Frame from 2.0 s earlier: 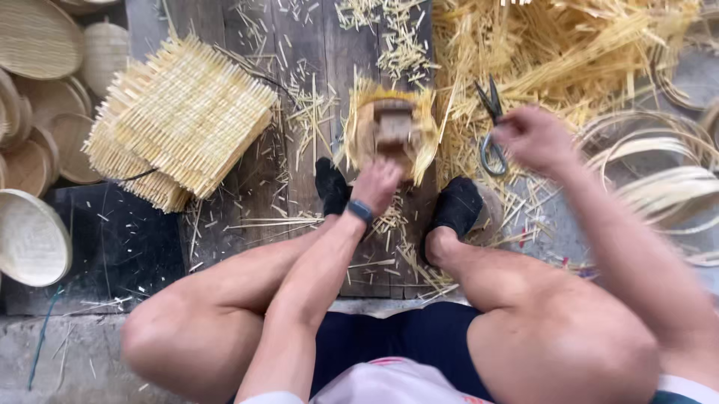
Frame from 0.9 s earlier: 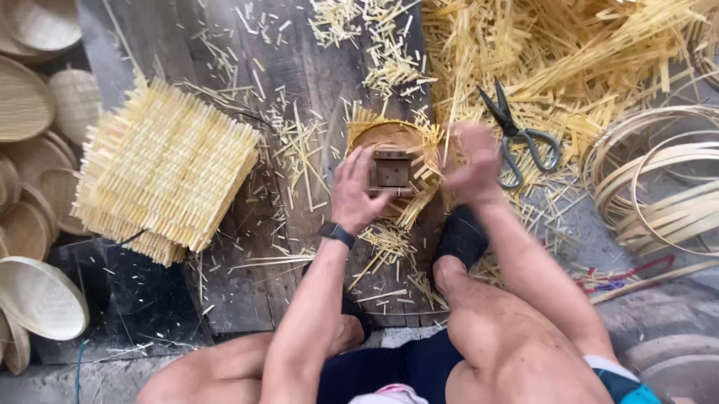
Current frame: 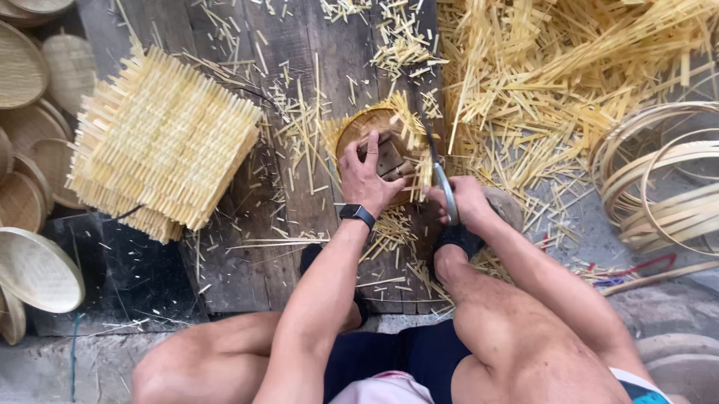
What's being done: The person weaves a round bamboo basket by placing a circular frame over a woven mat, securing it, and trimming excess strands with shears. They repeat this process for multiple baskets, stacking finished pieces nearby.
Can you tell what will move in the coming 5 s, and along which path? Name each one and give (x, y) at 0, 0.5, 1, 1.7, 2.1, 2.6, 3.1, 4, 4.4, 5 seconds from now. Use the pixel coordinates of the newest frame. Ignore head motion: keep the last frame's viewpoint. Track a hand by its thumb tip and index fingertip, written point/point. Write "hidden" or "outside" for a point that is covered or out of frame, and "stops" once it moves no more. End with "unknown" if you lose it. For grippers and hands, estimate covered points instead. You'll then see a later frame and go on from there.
large metal shears: (437, 168) (456, 179) (485, 143) (471, 163) (465, 152) (471, 141) (465, 135) (454, 137) (453, 134) (468, 145)
round wooden mold with handle: (379, 151) (380, 159) (380, 158) (378, 154) (396, 157) (393, 155) (396, 159) (391, 164) (393, 165) (391, 170)
round woven bamboo basket: (381, 151) (382, 159) (381, 158) (378, 155) (396, 159) (392, 157) (395, 160) (390, 164) (392, 165) (391, 170)
left hand: (402, 182)/(374, 130) (402, 182)/(356, 134) (409, 175)/(374, 134) (396, 175)/(360, 133) (397, 186)/(392, 135) (398, 190)/(378, 139) (403, 193)/(368, 150) (416, 186)/(358, 145) (403, 199)/(374, 136) (385, 210)/(397, 142)
right hand: (426, 185)/(437, 194) (428, 167)/(431, 174) (461, 161)/(468, 170) (456, 182)/(473, 192) (469, 166)/(495, 165) (487, 147)/(502, 148) (477, 146)/(498, 130) (470, 150)/(484, 131) (477, 140)/(483, 129) (475, 159)/(493, 134)

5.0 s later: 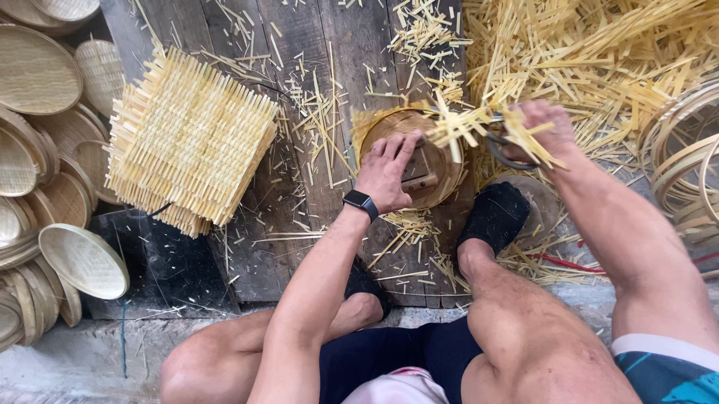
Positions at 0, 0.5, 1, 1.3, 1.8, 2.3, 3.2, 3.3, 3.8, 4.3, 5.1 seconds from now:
large metal shears: (497, 129) (496, 120) (586, 112) (585, 179) (601, 61) (535, 134) (495, 125) (493, 123) (481, 124) (484, 121) (551, 99)
round wooden mold with handle: (411, 159) (414, 158) (415, 161) (413, 162) (409, 161) (412, 158) (421, 153) (421, 154) (425, 158) (420, 158) (425, 162)
round woven bamboo basket: (411, 159) (414, 158) (415, 161) (413, 162) (409, 161) (412, 158) (421, 153) (421, 154) (425, 158) (420, 158) (426, 161)
heap of bamboo offcuts: (573, 62) (573, 62) (589, 57) (585, 65) outside (657, 36) stops
left hand: (406, 201)/(417, 129) (401, 199)/(425, 132) (440, 188)/(388, 132) (439, 181)/(388, 131) (431, 185)/(383, 133) (432, 173)/(378, 135) (425, 183)/(408, 120) (424, 185)/(411, 121) (415, 191)/(430, 129) (443, 184)/(429, 144) (424, 143)/(405, 112)
right hand: (505, 144)/(526, 116) (507, 141)/(537, 126) (559, 138)/(566, 145) (576, 197)/(588, 206) (579, 83)/(601, 76) (523, 150)/(549, 152) (519, 129)/(534, 125) (505, 134)/(531, 120) (504, 128)/(519, 121) (508, 118)/(525, 115) (537, 128)/(594, 109)

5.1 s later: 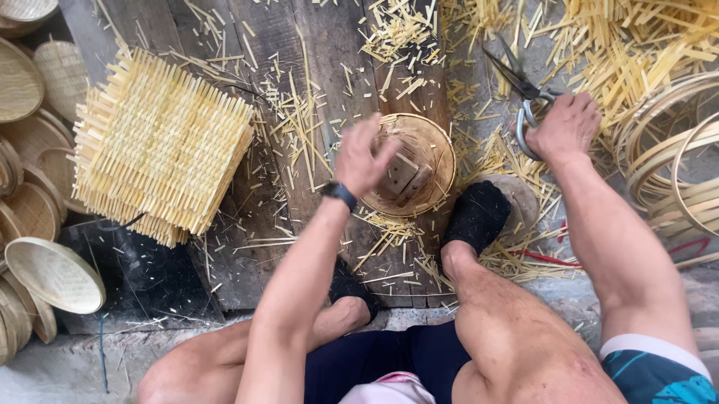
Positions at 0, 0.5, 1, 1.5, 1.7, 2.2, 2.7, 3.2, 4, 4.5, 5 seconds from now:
round wooden mold with handle: (404, 166) (406, 173) (402, 170) (403, 164) (402, 164) (400, 156) (419, 137) (451, 154) (404, 155) (390, 130) hidden
round woven bamboo basket: (404, 165) (406, 171) (404, 169) (405, 164) (405, 163) (399, 154) (399, 124) (375, 154) hidden hidden hidden
woven bamboo mat: (169, 140) (169, 140) (169, 140) (169, 140) (169, 140) (169, 140) (169, 140) (169, 140) (169, 140) (161, 136) (329, 109)
left hand: (401, 147)/(381, 115) (407, 121)/(403, 114) (358, 156)/(352, 154) (343, 159)/(351, 159) (378, 198)/(381, 201) (369, 189)/(366, 202) (371, 149)/(374, 128) (321, 150)/(329, 149) (368, 150)/(370, 151) (226, 162)/(198, 150) (335, 187)/(345, 169)
right hand: (514, 125)/(568, 104) (448, 153)/(453, 151) (451, 167)/(454, 164) (460, 167)/(455, 159) (446, 178)/(443, 177) (445, 170)/(463, 165) (403, 173)/(433, 136) (456, 183)/(461, 145) (457, 151)/(423, 154) (439, 154)/(433, 156) (468, 125)/(442, 129)

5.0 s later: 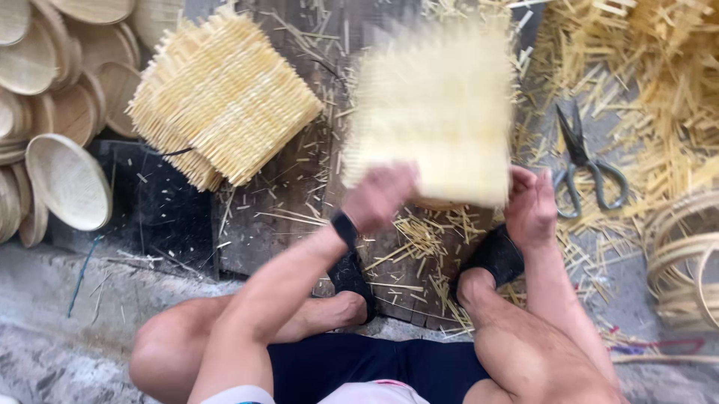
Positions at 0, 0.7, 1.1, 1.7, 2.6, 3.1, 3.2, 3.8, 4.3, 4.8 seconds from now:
woven bamboo mat: (433, 112) (453, 146) (453, 153) stops
thin bamboo hoop: hidden hidden outside (621, 200) (461, 296) (524, 326) (519, 307) (465, 235) (454, 158) (453, 152)
left hand: (396, 187)/(414, 173) (392, 152)/(385, 143) (375, 134)/(353, 122) (465, 154)/(496, 147) (453, 153)/(477, 134) (470, 166)/(485, 223) (481, 181)/(499, 223) (409, 152)/(400, 180) (389, 133)/(394, 138) (399, 146)/(394, 146)
right hand: (536, 172)/(508, 169) (502, 175)/(515, 166) (701, 271)/outside outside (495, 258)/(465, 237) (471, 225)/(477, 226) (481, 211)/(493, 207) (561, 166)/(563, 206) (518, 161)/(526, 155) (511, 155)/(518, 142)

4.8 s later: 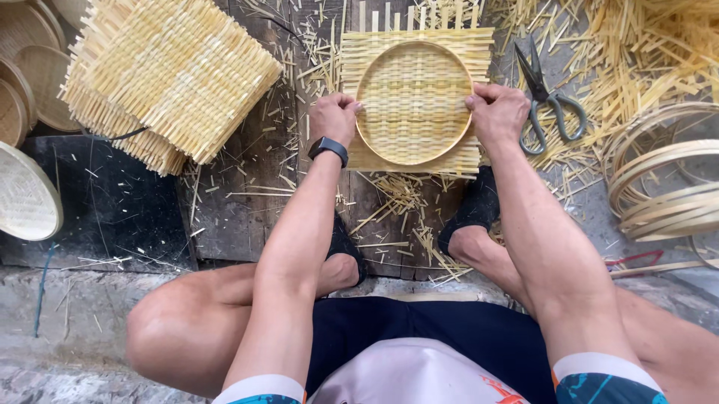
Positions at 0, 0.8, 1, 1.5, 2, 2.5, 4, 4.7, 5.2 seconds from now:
round wooden mold with handle: hidden hidden hidden hidden hidden hidden hidden (439, 164) (480, 132)
woven bamboo mat: (416, 99) (416, 99) (416, 99) (413, 106) (420, 102) (416, 118) (403, 126) (441, 166) (478, 129)
thin bamboo hoop: (415, 102) (415, 107) (416, 103) (409, 101) (417, 106) (417, 112) (404, 128) (442, 167) (480, 127)
left hand: (358, 102)/(353, 103) (362, 107)/(356, 107) (362, 107)/(356, 106) (403, 65)/(393, 51) (413, 56)/(408, 62) (412, 67)/(403, 71) (380, 115)/(361, 92) (396, 174)/(402, 162) (363, 110)/(363, 100)
right hand: (471, 98)/(476, 84) (474, 100)/(481, 89) (475, 100)/(482, 88) (387, 171)/(397, 128) (393, 156)/(390, 121) (431, 66)/(426, 81) (477, 84)/(488, 79) (440, 191)/(459, 123) (445, 162)/(492, 99)

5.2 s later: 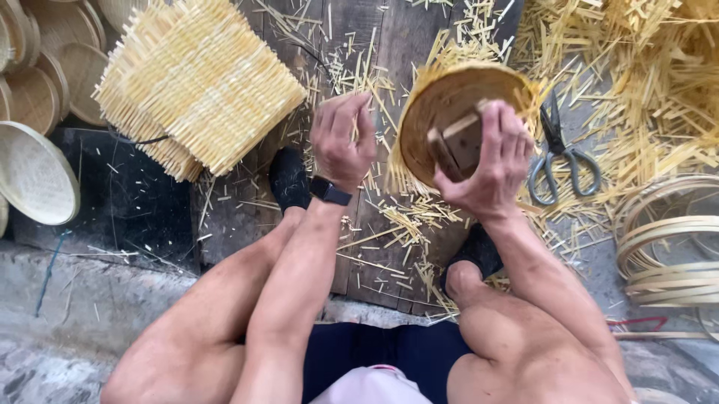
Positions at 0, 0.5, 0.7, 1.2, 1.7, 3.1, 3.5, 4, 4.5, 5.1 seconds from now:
large metal shears: (558, 154) (558, 154) (558, 154) (549, 171) (557, 162) (499, 161) (500, 159) (501, 166) (503, 164) (489, 152)
round wooden mold with handle: (466, 132) (446, 132) (449, 132) (440, 156) (431, 148) (447, 159) (439, 158) stops
woven bamboo mat: (466, 130) (448, 132) (451, 134) (442, 158) (430, 149) (446, 159) (437, 159) stops
thin bamboo hoop: (467, 128) (451, 143) (453, 145) (441, 156) (431, 148) (447, 159) (439, 158) stops
left hand: (368, 104)/(367, 94) (492, 201)/(524, 183) (486, 178)/(507, 164) (435, 189)/(443, 131) (455, 163)/(402, 120) (446, 190)/(453, 129) (429, 197)/(464, 131) (437, 184)/(429, 122) (432, 187)/(444, 127) (458, 179)/(440, 145)
right hand: (444, 165)/(491, 109) (478, 138)/(479, 120) (511, 133)/(502, 119) (540, 205)/(548, 195) (513, 165)/(508, 175) (511, 167)/(534, 167) (512, 162)/(530, 169) (519, 173)/(533, 172) (513, 171)/(536, 173) (499, 163)/(524, 150)

